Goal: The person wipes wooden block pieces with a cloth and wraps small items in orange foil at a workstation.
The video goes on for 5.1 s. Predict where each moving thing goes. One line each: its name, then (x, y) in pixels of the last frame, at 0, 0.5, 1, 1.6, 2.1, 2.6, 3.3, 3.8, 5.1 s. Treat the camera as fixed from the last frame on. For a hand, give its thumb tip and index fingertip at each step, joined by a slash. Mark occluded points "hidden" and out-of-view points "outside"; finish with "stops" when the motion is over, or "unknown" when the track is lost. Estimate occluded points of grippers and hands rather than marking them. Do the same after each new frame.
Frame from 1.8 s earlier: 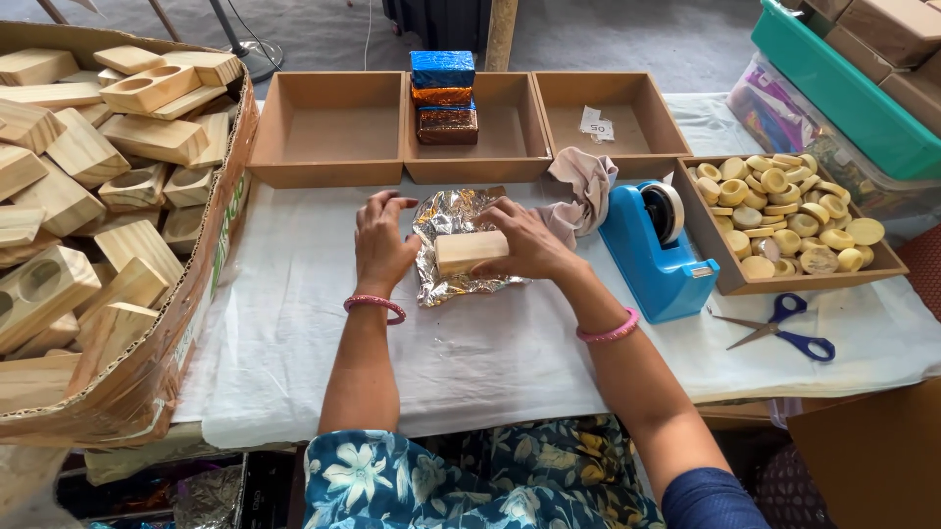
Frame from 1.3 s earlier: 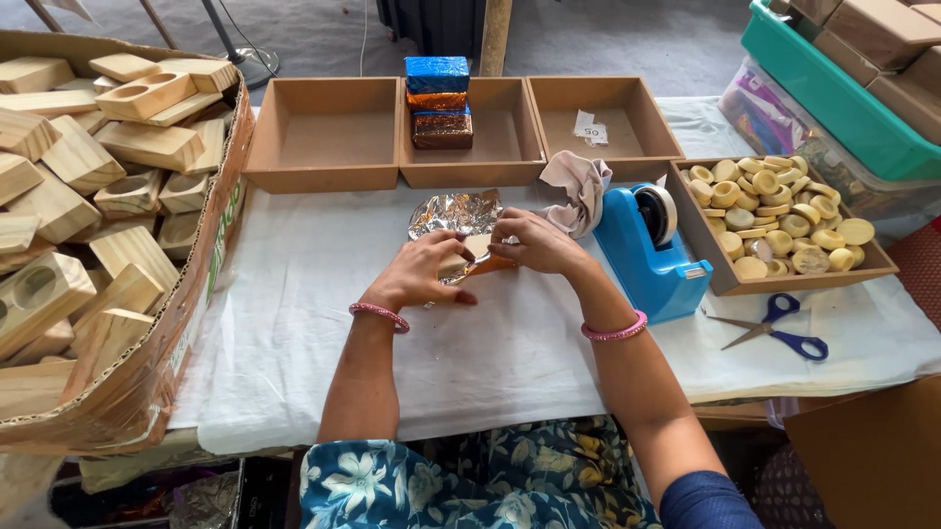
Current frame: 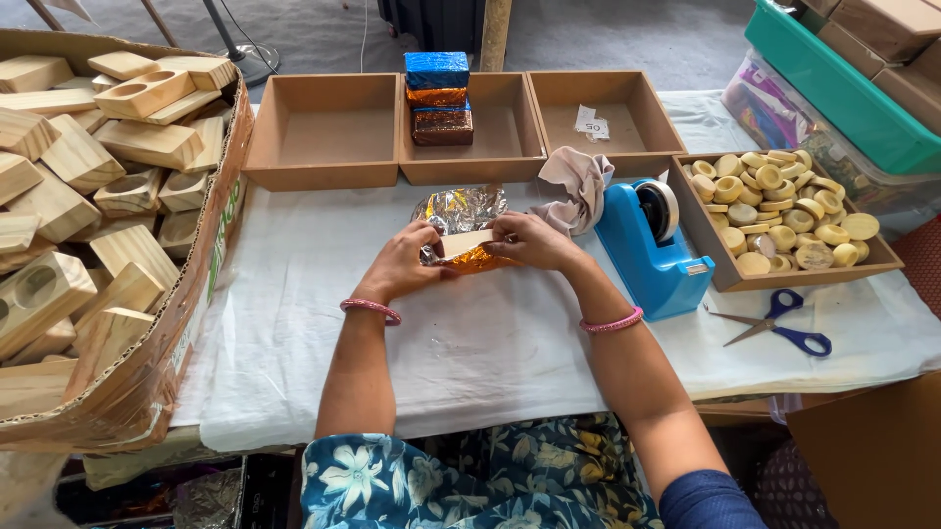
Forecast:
orange and silver foil wrapper: (465, 234) (467, 239) (468, 252) (466, 256) (468, 265) (468, 256) (466, 262) stops
left hand: (461, 279)/(440, 250) (455, 251)/(441, 248) (453, 251)/(438, 249) (444, 247)/(440, 242) (451, 246)/(440, 231) (456, 246)/(447, 238) (451, 245)/(446, 244) (449, 246)/(441, 247) (446, 250)/(436, 241)
right hand: (489, 250)/(499, 243) (502, 247)/(522, 243) (499, 247)/(513, 245) (479, 238)/(475, 227) (463, 250)/(466, 242) (487, 244)/(496, 236) (468, 254)/(474, 236) (477, 219)/(480, 216) (469, 252)/(463, 218)

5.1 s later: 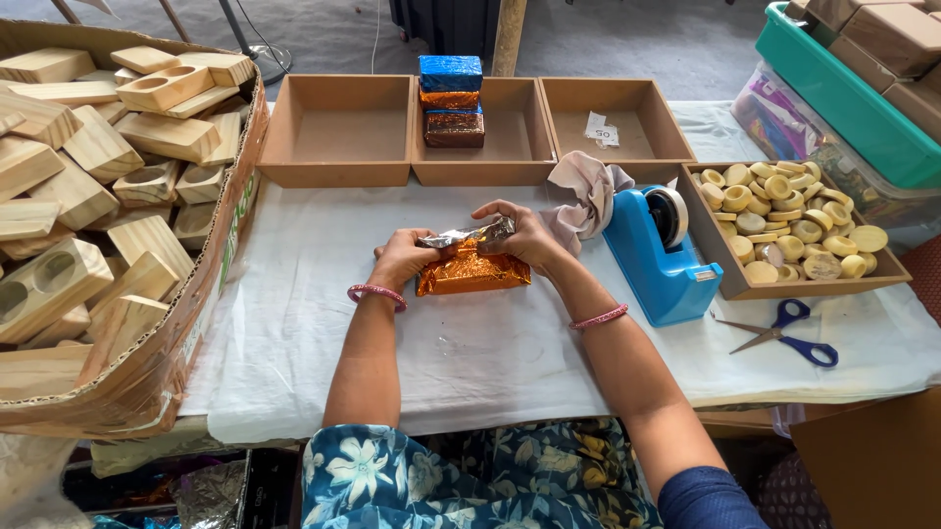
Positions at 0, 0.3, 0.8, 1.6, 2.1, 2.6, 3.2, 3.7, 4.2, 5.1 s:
orange and silver foil wrapper: (470, 262) (474, 255) (466, 260) (455, 255) (469, 257) (482, 257) (479, 240) (484, 239) (481, 238) (471, 247)
left hand: (455, 250)/(445, 241) (460, 240)/(451, 242) (452, 243)/(454, 235) (430, 266)/(415, 221) (477, 284)/(467, 235) (464, 273)/(464, 260) (464, 259)/(465, 253) (467, 254)/(466, 253) (464, 255)/(464, 251) (460, 257)/(460, 257)
right hand: (479, 253)/(473, 219) (485, 241)/(482, 207) (483, 276)/(477, 223) (480, 268)/(476, 244) (479, 269)/(474, 248) (511, 255)/(501, 248) (499, 255)/(492, 245) (689, 254)/(696, 271) (717, 274)/(714, 281) (455, 214)/(452, 215)

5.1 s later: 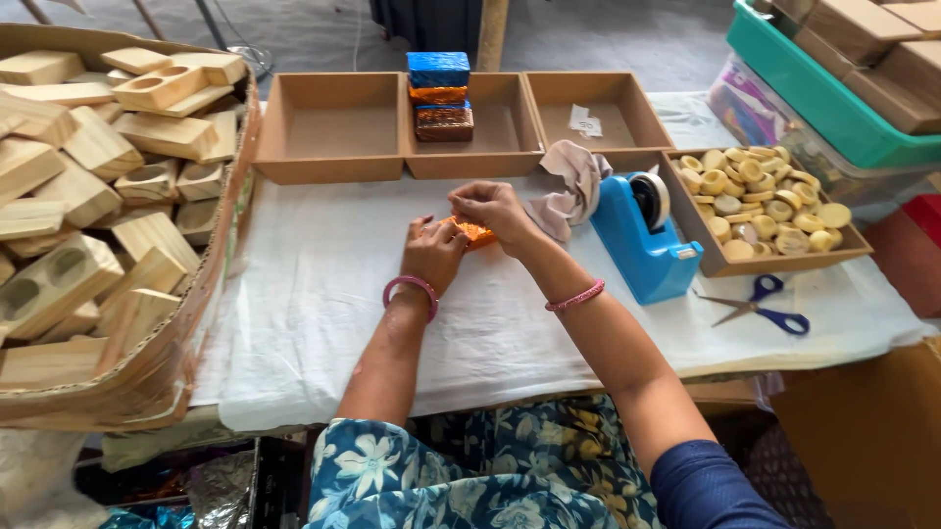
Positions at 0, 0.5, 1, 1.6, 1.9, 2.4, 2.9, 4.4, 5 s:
orange and silver foil wrapper: (470, 232) (472, 225) (468, 223) (473, 225) (468, 226) (458, 230) (484, 223) (468, 218) (499, 223)
left hand: (461, 242)/(461, 242) (459, 249)/(463, 238) (464, 253)/(460, 238) (460, 249)/(461, 236) (458, 250)/(460, 236) (415, 220)/(409, 203) (477, 254)/(475, 190) (478, 235)/(448, 203) (497, 226)/(463, 176)
right hand: (455, 199)/(453, 202) (475, 236)/(484, 204) (471, 242)/(486, 200) (484, 246)/(472, 222) (479, 250)/(467, 217) (475, 236)/(496, 189) (491, 216)/(510, 178) (484, 239)/(503, 209) (488, 230)/(539, 184)

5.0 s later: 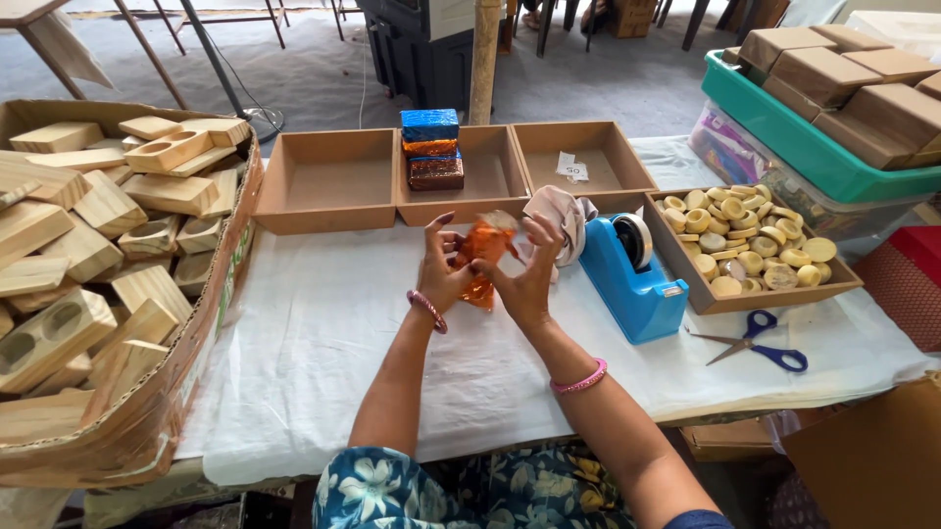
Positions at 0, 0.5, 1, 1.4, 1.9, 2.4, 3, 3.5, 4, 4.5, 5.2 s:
orange and silver foil wrapper: (484, 259) (474, 250) (474, 248) (474, 252) (478, 261) (492, 262) (464, 250) (472, 261) stops
left hand: (484, 262)/(449, 214) (472, 255)/(438, 224) (468, 256)/(448, 234) (469, 257)/(456, 230) (471, 252)/(470, 241) (495, 274)/(482, 248) (461, 244)/(439, 232) (467, 247)/(464, 237) (468, 255)/(450, 231) (478, 258)/(456, 219) (465, 247)/(467, 235)
right hand: (470, 266)/(518, 221) (515, 208)/(525, 198) (482, 245)/(494, 229) (480, 244)/(486, 226) (484, 244)/(482, 238) (507, 231)/(506, 205) (479, 243)/(491, 225) (482, 238)/(479, 237) (484, 248)/(483, 232) (483, 238)/(481, 235) (483, 247)/(477, 238)

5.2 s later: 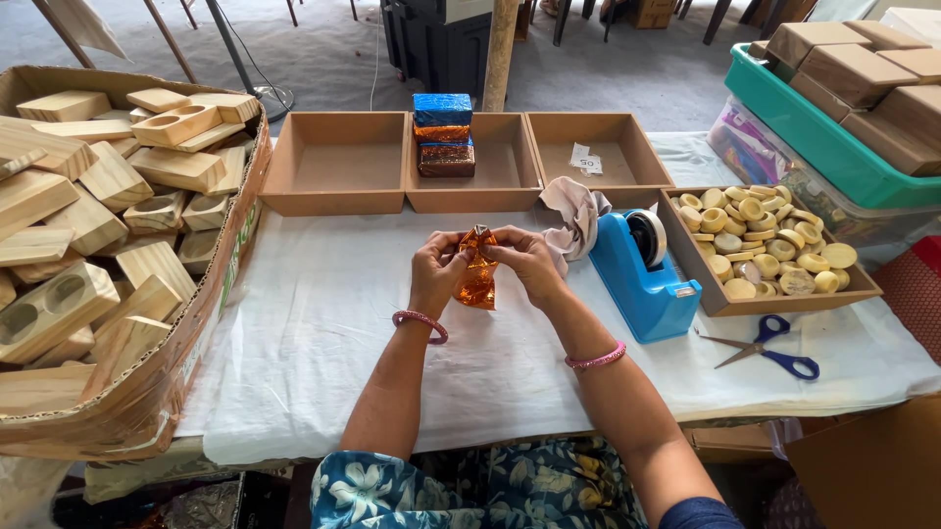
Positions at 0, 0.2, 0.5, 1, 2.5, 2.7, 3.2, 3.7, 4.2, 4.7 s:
orange and silver foil wrapper: (476, 269) (476, 273) (474, 276) (478, 265) (487, 261) (494, 263) (493, 264) (490, 258) (486, 252) (469, 223)
left hand: (468, 249)/(471, 236) (465, 251)/(470, 241) (461, 251)/(465, 243) (471, 261)/(477, 241) (480, 254)/(486, 235) (485, 258)/(492, 236) (485, 261)/(480, 215) (487, 255)/(486, 235) (478, 256)/(476, 219) (459, 234)/(433, 203)
right hand: (487, 249)/(482, 239) (488, 251)/(485, 240) (480, 271)/(473, 245) (517, 248)/(522, 238) (652, 324)/(652, 320) (547, 297)/(538, 275) (496, 227)/(512, 197) (495, 246)/(506, 207) (509, 220)/(505, 203) (479, 240)/(496, 189)

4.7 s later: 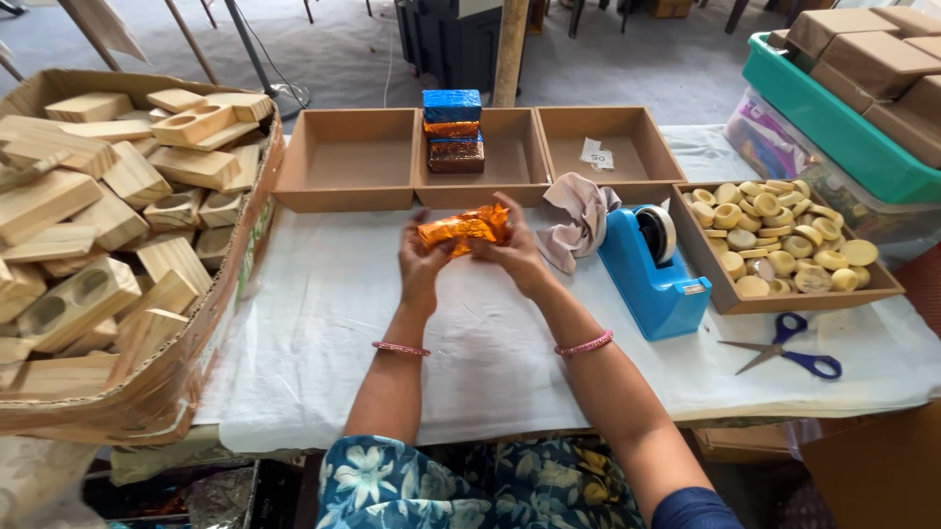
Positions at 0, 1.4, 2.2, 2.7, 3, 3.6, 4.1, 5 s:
orange and silver foil wrapper: (463, 231) (458, 242) (466, 253) (464, 250) (463, 242) (466, 239) (475, 245) (460, 247)
left hand: (452, 242)/(427, 210) (434, 251)/(440, 225) (479, 265)/(464, 234) (474, 249)/(440, 236) (463, 253)/(446, 245) (481, 255)/(446, 240) (487, 260)/(461, 239) (469, 246)/(434, 233)
right hand: (473, 248)/(492, 195) (466, 261)/(477, 242) (464, 256)/(477, 233) (477, 248)/(498, 220) (480, 262)/(485, 237) (508, 217)/(514, 205) (503, 219)/(506, 211) (473, 243)/(489, 229)

